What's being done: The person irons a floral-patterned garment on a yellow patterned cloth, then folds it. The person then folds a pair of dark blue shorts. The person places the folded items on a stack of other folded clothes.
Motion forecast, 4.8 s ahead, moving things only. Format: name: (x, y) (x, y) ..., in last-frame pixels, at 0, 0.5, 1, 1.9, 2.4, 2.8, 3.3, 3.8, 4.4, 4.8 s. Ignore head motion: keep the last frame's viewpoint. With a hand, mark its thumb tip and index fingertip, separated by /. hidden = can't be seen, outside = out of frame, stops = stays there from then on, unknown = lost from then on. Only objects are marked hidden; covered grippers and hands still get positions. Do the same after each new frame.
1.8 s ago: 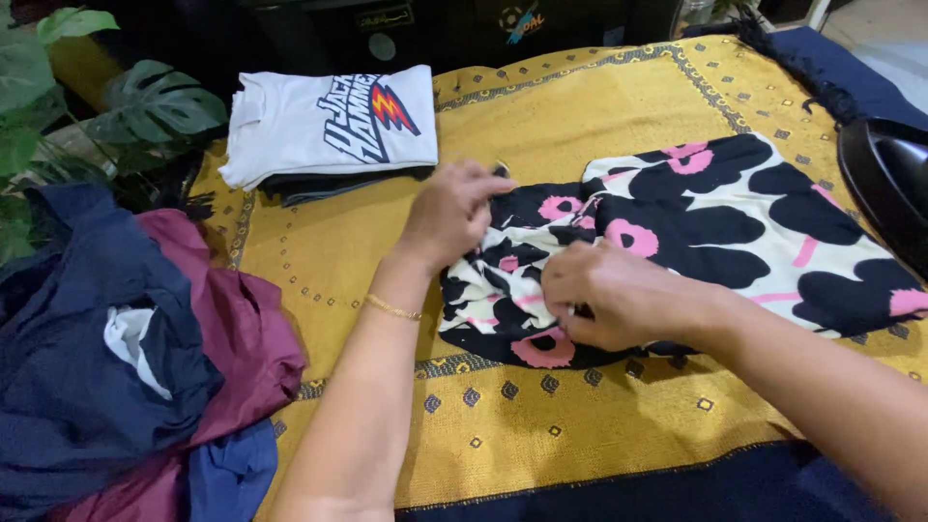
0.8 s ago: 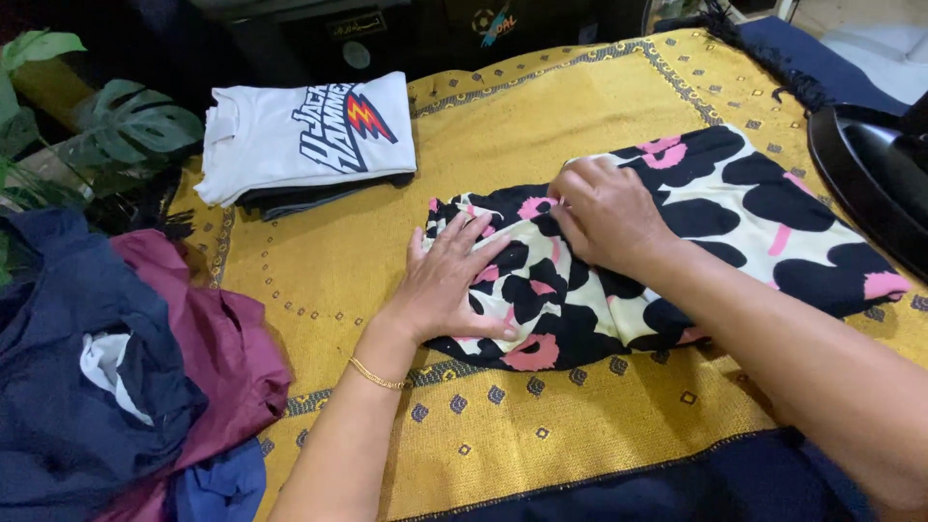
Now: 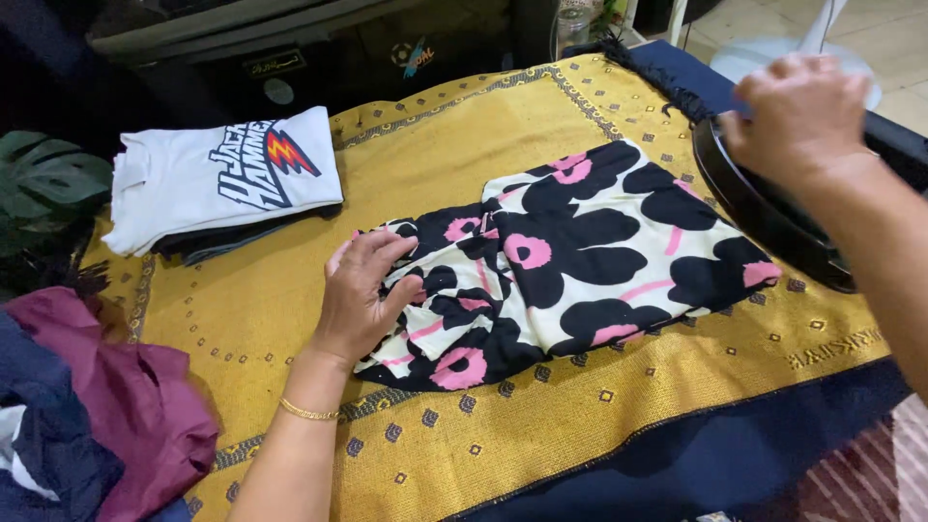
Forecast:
black, cream and pink floral garment: (558, 268) (558, 268) (558, 268) (558, 268) (558, 268) (558, 268) (525, 283) (529, 276) (531, 308) (531, 308)
black clothes iron: (805, 203) (815, 174) (557, 240) (495, 263) (481, 269) (488, 265) (490, 248) (496, 240) (465, 271) (456, 268)
left hand: (426, 282)/(415, 246) (412, 298)/(404, 261) (403, 296)/(403, 267) (402, 306)/(395, 262) (413, 318)/(391, 258) (440, 358)/(423, 271) (419, 283)/(421, 285) (446, 241)/(436, 220) (422, 321)/(406, 273) (421, 324)/(409, 272)
right hand: (730, 112)/(754, 93) (779, 100)/(835, 91) (522, 206)/(538, 168) (449, 273)/(468, 224) (463, 280)/(485, 231) (479, 270)/(500, 225) (512, 209)/(552, 184) (520, 207)/(560, 182) (454, 257)/(479, 216) (451, 253)/(476, 209)

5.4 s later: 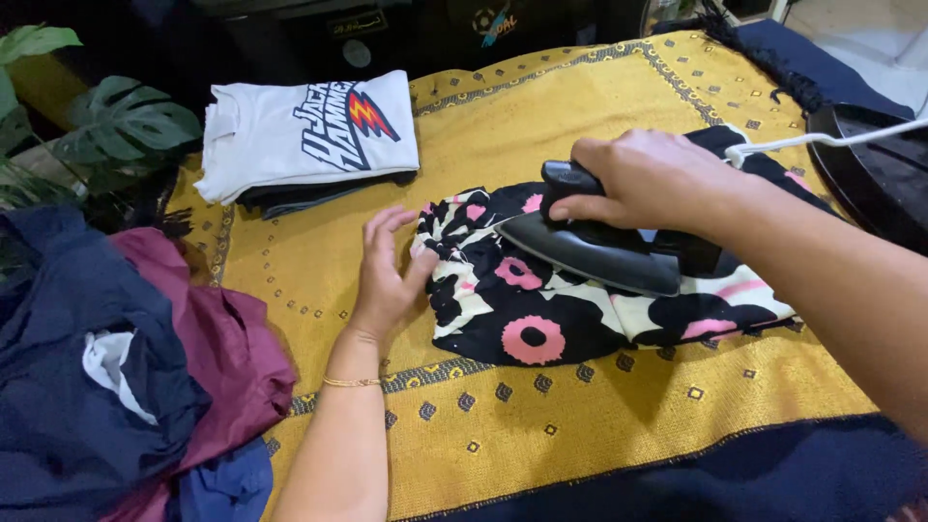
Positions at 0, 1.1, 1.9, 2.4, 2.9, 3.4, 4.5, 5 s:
black, cream and pink floral garment: (624, 297) (662, 227) (632, 266) stops
black clothes iron: (609, 238) (546, 256) (544, 194) (523, 243) (541, 246) (580, 122) (630, 218) (711, 198)
left hand: (439, 253)/(418, 217) (441, 253)/(427, 241) (468, 281)/(469, 263) (450, 248)/(445, 235) (478, 253)/(423, 223) (481, 268)/(422, 221) (482, 267)/(439, 205) (471, 274)/(439, 211)
right hand: (559, 216)/(597, 183) (491, 215)/(519, 193) (489, 144)/(531, 129) (474, 197)/(503, 171) (486, 198)/(524, 175) (536, 49)/(571, 23) (588, 158)/(627, 144) (664, 130)/(705, 121)

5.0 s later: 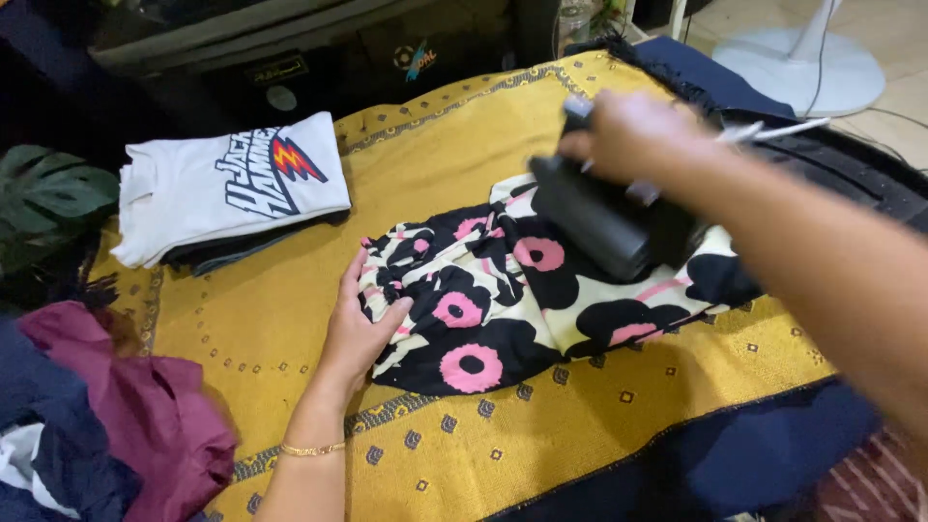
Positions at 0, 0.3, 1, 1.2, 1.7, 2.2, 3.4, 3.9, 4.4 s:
black, cream and pink floral garment: (551, 283) (551, 283) (551, 283) (551, 283) (551, 283) (555, 273) (688, 207) (661, 213) (630, 261)
black clothes iron: (616, 206) (801, 154) (877, 169) (875, 167) (845, 191) stops
left hand: (405, 307)/(367, 249) (403, 300)/(365, 254) (468, 317)/(453, 292) (469, 316)/(454, 289) (453, 297)/(438, 274) (407, 300)/(377, 325) (544, 204)/(541, 191) (647, 300)/(655, 241) (515, 203)/(530, 220)
right hand: (565, 149)/(601, 137) (711, 73)/(769, 66) (790, 122)/(835, 121) (791, 114)/(838, 115) (560, 227)/(587, 209) (529, 251)/(536, 217) (785, 46)/(771, 40) (696, 72)/(667, 64) (524, 220)/(538, 196)

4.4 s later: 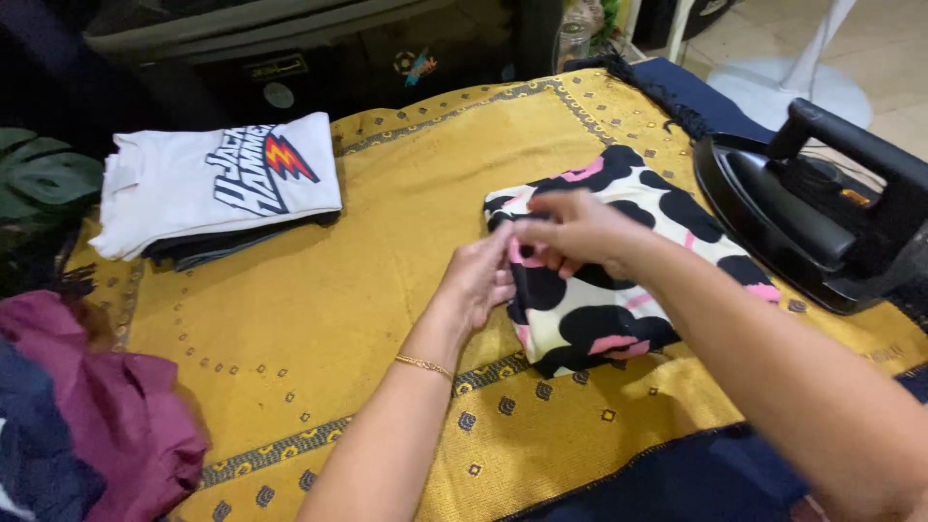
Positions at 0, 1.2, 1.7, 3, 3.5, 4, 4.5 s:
black, cream and pink floral garment: (624, 276) (616, 271) (606, 270) (492, 303) (486, 303) (490, 306) (517, 266)
left hand: (509, 212)/(524, 230) (491, 271)/(484, 306) (520, 246)/(526, 262) (392, 260)/(398, 219) (536, 370)/(457, 272) (416, 296)/(378, 292) (424, 245)/(394, 207)
right hand: (517, 230)/(533, 206) (661, 179)/(668, 161) (644, 233)/(680, 251) (604, 294)/(610, 293) (538, 220)/(565, 240) (514, 236)/(539, 233) (577, 218)/(600, 201)

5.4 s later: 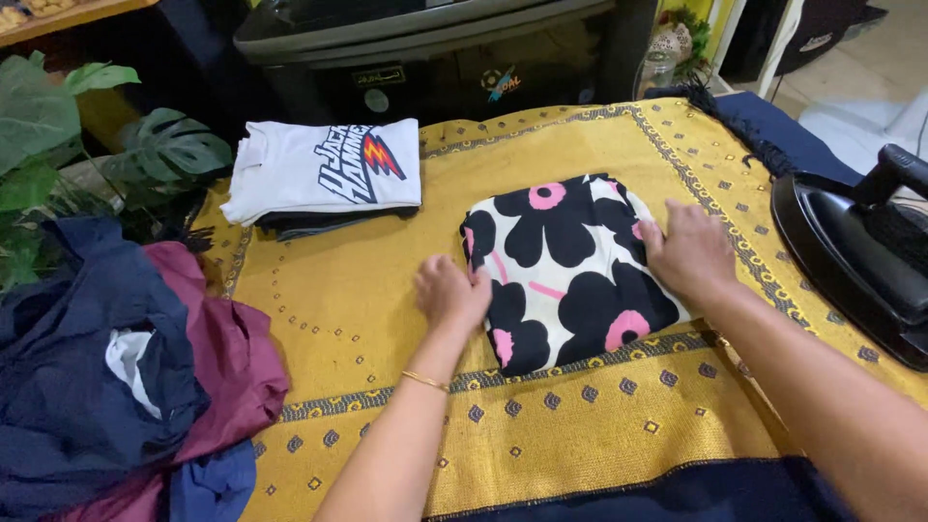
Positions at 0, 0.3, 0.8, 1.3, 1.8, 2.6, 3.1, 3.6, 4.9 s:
black, cream and pink floral garment: (568, 273) (587, 272) (516, 253) (441, 217) (475, 139) stops
dark blue shorts: (99, 362) (99, 362) (99, 362) (99, 362) (99, 362) outside outside (167, 348) (550, 295)
left hand: (484, 274)/(454, 260) (538, 266)/(500, 267) (435, 255)/(428, 214) (391, 230)/(354, 183) (439, 299)/(436, 268) (83, 325)/(69, 314) (158, 288)/(159, 271) (349, 301)/(345, 270) (442, 237)/(436, 247)
right hand: (643, 227)/(666, 209) (610, 242)/(640, 248) (539, 221)/(571, 206) (479, 199)/(503, 174) (547, 227)/(564, 188) (569, 252)/(571, 227) (486, 241)/(490, 225) (419, 262)/(427, 271) (564, 167)/(582, 152)

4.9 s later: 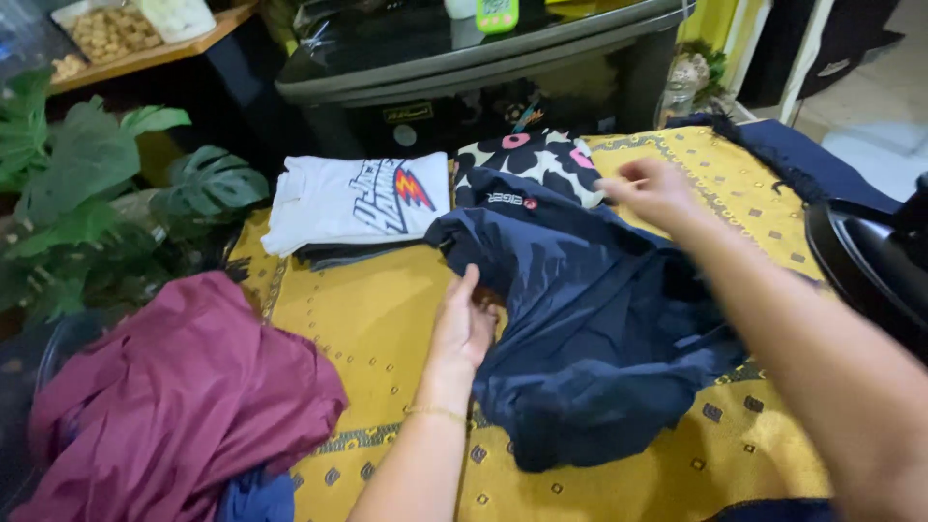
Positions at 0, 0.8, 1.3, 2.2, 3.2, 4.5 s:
dark blue shorts: (587, 319) (562, 284) (560, 293) (590, 299) (606, 323) (619, 333)
left hand: (476, 261)/(470, 271) (436, 206)/(390, 198) (439, 297)/(456, 312) (466, 333)/(475, 325) (456, 307)/(433, 298) (489, 321)/(450, 298)
right hand: (596, 191)/(612, 175) (690, 186)/(694, 165) (630, 301)/(662, 316) (742, 265)/(754, 278) (729, 235)/(763, 253) (676, 214)/(666, 208)

